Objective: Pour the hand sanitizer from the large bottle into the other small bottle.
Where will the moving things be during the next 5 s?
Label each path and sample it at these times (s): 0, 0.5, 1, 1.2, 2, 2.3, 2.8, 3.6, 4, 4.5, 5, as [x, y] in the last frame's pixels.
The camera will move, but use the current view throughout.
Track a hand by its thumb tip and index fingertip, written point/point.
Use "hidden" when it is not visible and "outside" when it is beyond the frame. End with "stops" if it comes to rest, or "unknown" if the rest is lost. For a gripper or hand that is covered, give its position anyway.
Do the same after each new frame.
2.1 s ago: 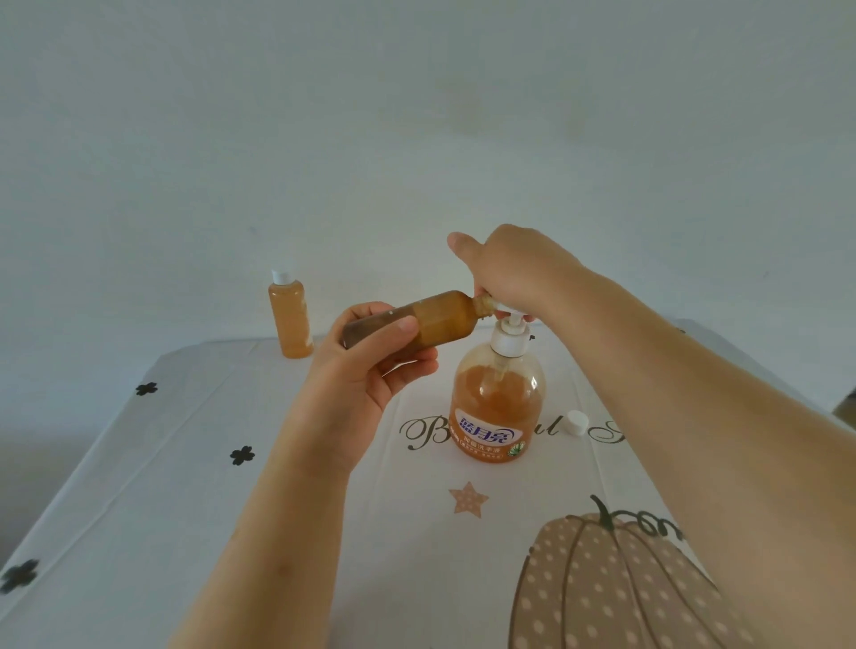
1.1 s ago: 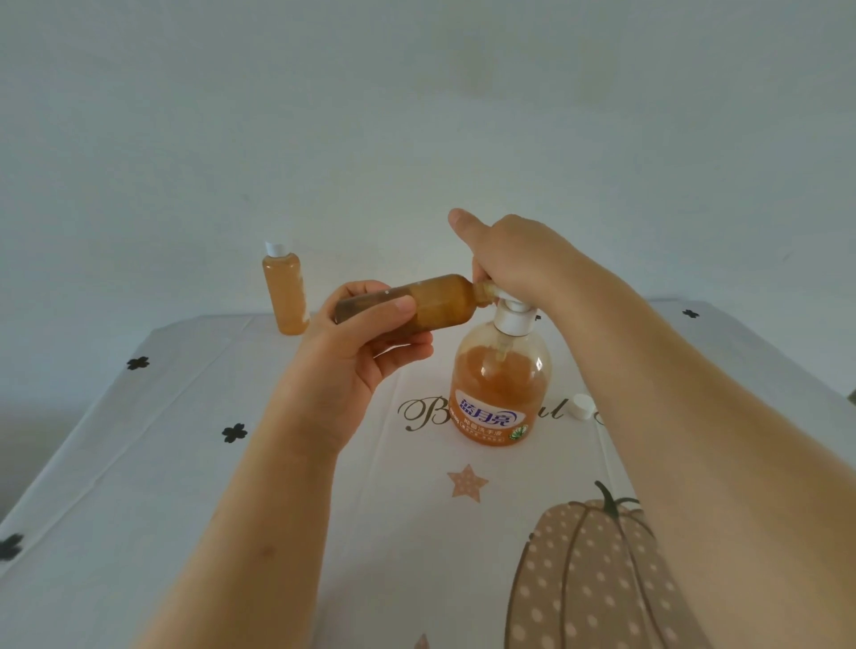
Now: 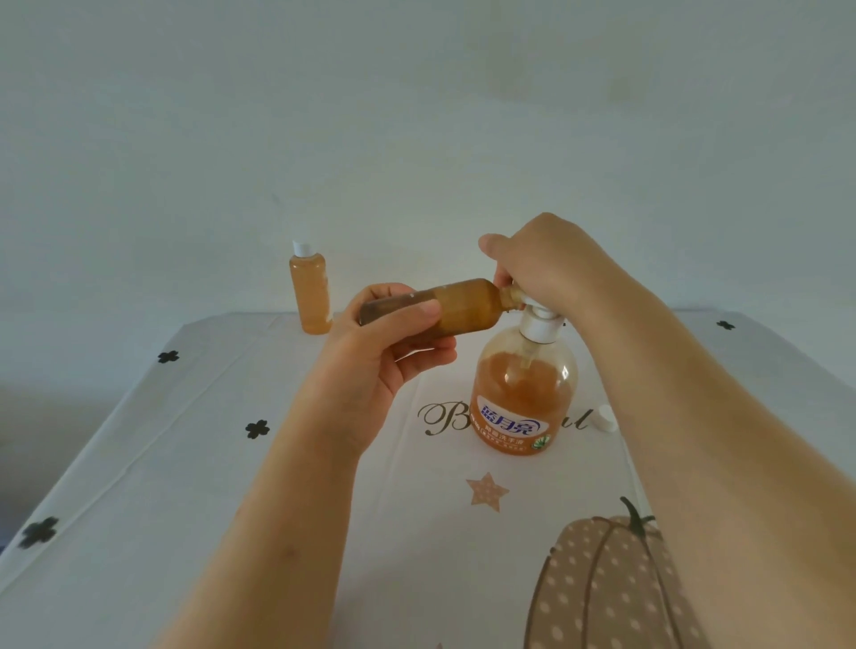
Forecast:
right hand: [488, 237]/[494, 281] [493, 221]/[501, 263] [499, 252]/[499, 283] [497, 251]/[498, 282] [503, 246]/[509, 286] [496, 252]/[499, 286] [495, 222]/[506, 267] [492, 243]/[501, 284] [497, 231]/[502, 275] [492, 218]/[507, 271] [477, 234]/[501, 284]

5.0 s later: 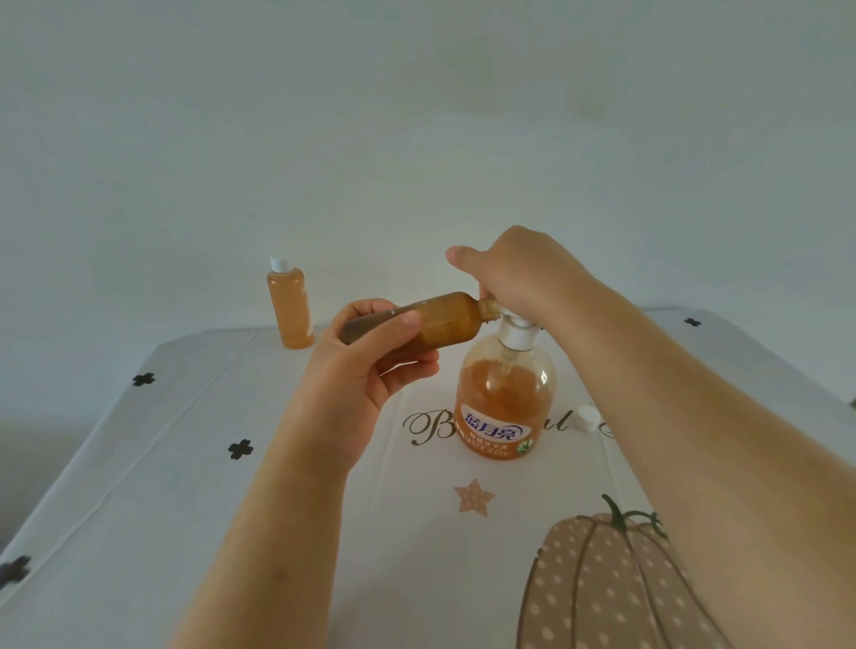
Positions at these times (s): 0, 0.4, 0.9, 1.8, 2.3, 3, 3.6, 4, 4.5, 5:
right hand: [455, 244]/[481, 293] [469, 224]/[490, 269] [460, 239]/[479, 293] [471, 223]/[487, 277] [459, 239]/[482, 293] [470, 226]/[493, 275] [465, 243]/[484, 295] [471, 239]/[485, 285] [468, 225]/[482, 277] [470, 253]/[478, 288]

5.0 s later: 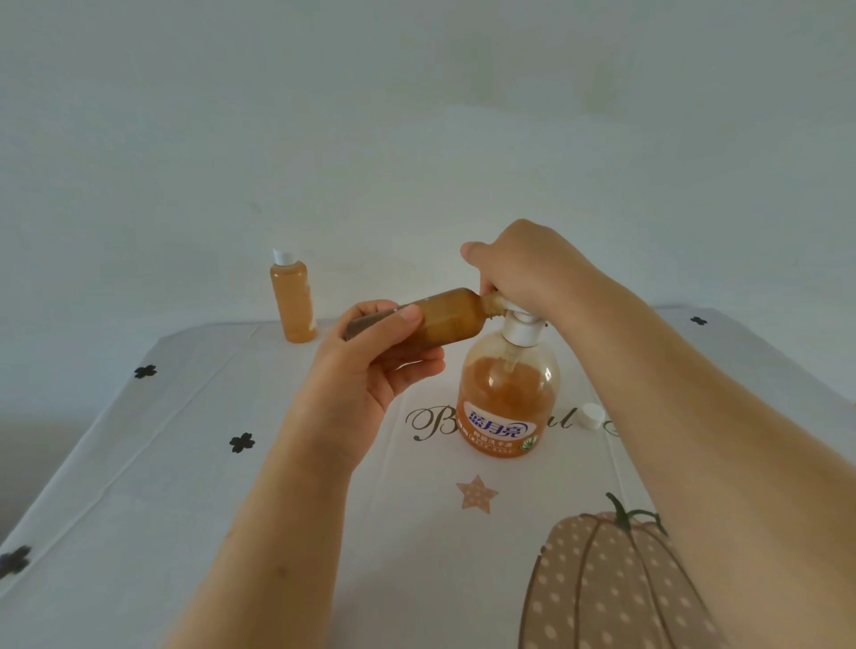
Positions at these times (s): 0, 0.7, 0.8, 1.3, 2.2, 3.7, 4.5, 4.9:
left hand: [425, 317]/[410, 314] [416, 303]/[404, 298] stops
right hand: [475, 248]/[482, 284] [472, 225]/[487, 273] [474, 227]/[488, 273] [474, 236]/[486, 285] [459, 232]/[480, 292] [473, 249]/[484, 289] [469, 228]/[486, 281] [474, 248]/[485, 297]

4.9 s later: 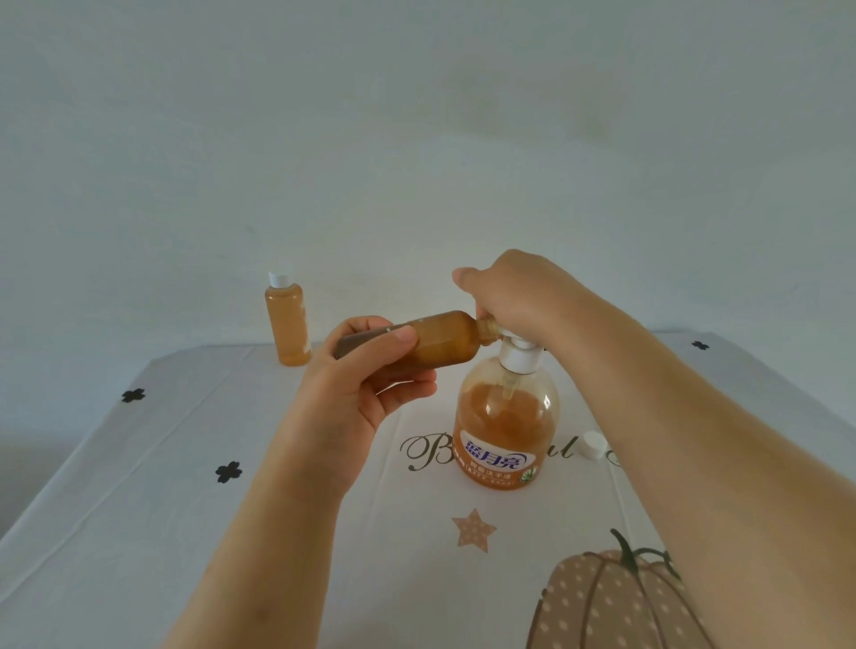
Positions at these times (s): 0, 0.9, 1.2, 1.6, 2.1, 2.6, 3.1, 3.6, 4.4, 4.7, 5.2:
left hand: [410, 338]/[400, 328] [418, 332]/[402, 326] [410, 339]/[400, 329] [411, 335]/[400, 327] [417, 324]/[401, 319] [421, 338]/[401, 330] [419, 322]/[403, 318] [411, 335]/[399, 325] [411, 326]/[398, 319] [410, 330]/[400, 323] [410, 339]/[401, 329]
right hand: [471, 272]/[482, 322] [463, 254]/[481, 307] [466, 267]/[480, 316] [467, 262]/[482, 311] [464, 251]/[483, 306] [463, 271]/[477, 312] [472, 263]/[482, 301] [470, 284]/[477, 310] [464, 259]/[477, 305] [466, 262]/[481, 310] [465, 273]/[478, 313]

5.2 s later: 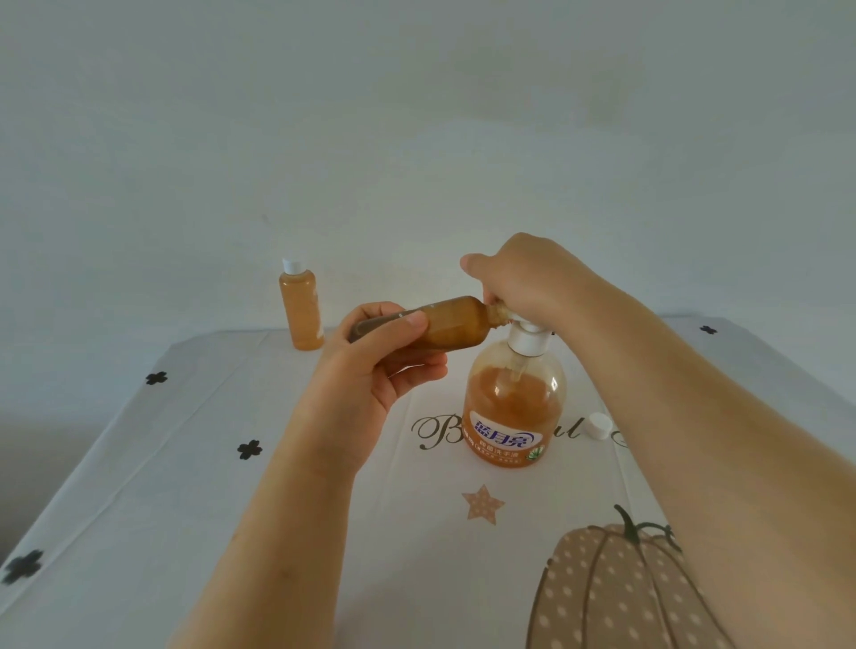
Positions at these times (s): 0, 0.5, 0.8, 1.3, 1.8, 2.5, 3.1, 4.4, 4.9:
right hand: [475, 258]/[487, 297] [482, 238]/[491, 281] [477, 238]/[487, 285] [474, 262]/[483, 297] [484, 246]/[488, 282] [472, 260]/[486, 305] [458, 239]/[484, 296] [452, 248]/[482, 299] [469, 236]/[491, 287]

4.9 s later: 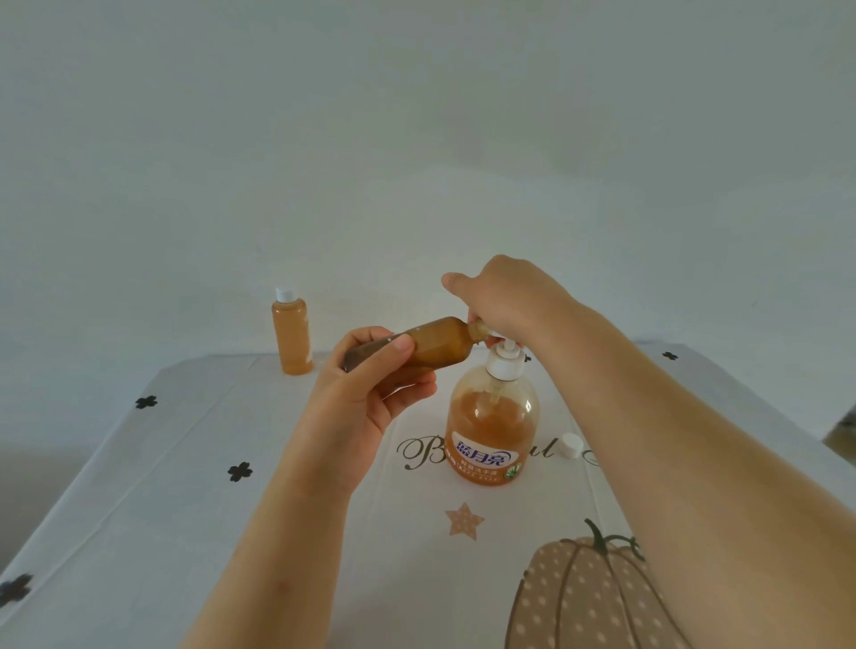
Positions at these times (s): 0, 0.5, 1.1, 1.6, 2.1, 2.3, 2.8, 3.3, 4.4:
right hand: [451, 271]/[471, 317] [453, 286]/[466, 326] [452, 277]/[470, 314] [455, 290]/[467, 320] [458, 291]/[468, 325] [459, 285]/[467, 321] [452, 286]/[467, 324] [452, 293]/[466, 329] [448, 286]/[464, 327]

